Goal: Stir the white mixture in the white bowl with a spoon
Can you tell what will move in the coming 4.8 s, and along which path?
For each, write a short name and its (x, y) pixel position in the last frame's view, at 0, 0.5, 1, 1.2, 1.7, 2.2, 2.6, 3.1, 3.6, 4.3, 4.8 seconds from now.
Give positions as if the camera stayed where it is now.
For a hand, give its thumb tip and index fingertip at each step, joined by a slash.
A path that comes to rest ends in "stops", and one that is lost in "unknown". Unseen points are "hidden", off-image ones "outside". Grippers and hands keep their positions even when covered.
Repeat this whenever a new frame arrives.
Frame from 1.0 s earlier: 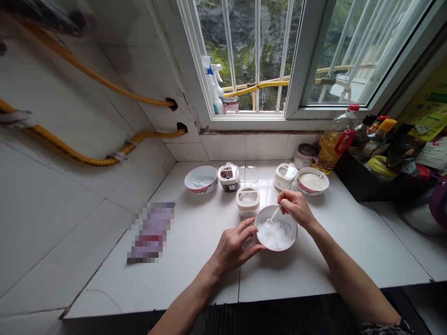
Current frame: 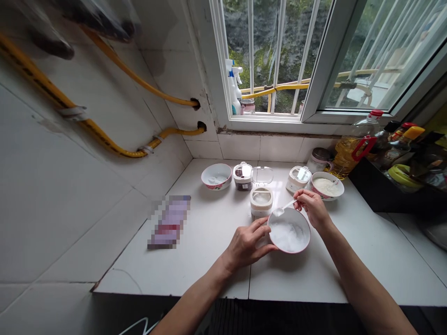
small white plastic spoon: (286, 207) (277, 195) (286, 220) (288, 217) (285, 220) (285, 219) (285, 218) (285, 218) (286, 215) (278, 198) (282, 216)
right hand: (296, 198)/(295, 199) (292, 201)/(286, 200) (291, 211)/(288, 217) (294, 209)/(290, 215) (294, 210)/(290, 214) (293, 208)/(289, 213) (292, 209)/(288, 214) (294, 208)/(290, 210) (295, 203)/(292, 205) (295, 200)/(289, 202) (288, 209)/(281, 213)

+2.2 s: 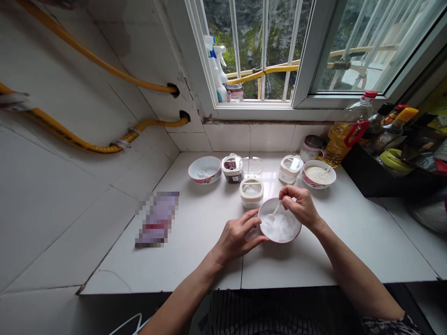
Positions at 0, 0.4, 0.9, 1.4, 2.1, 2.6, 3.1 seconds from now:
small white plastic spoon: (276, 209) (276, 208) (276, 209) (278, 206) (268, 189) (273, 206) (284, 209)
right hand: (284, 198)/(280, 203) (283, 199)/(279, 205) (285, 198)/(281, 200) (286, 193)/(284, 195) (286, 190)/(279, 192) (279, 199)/(273, 203) (287, 200)/(283, 204)

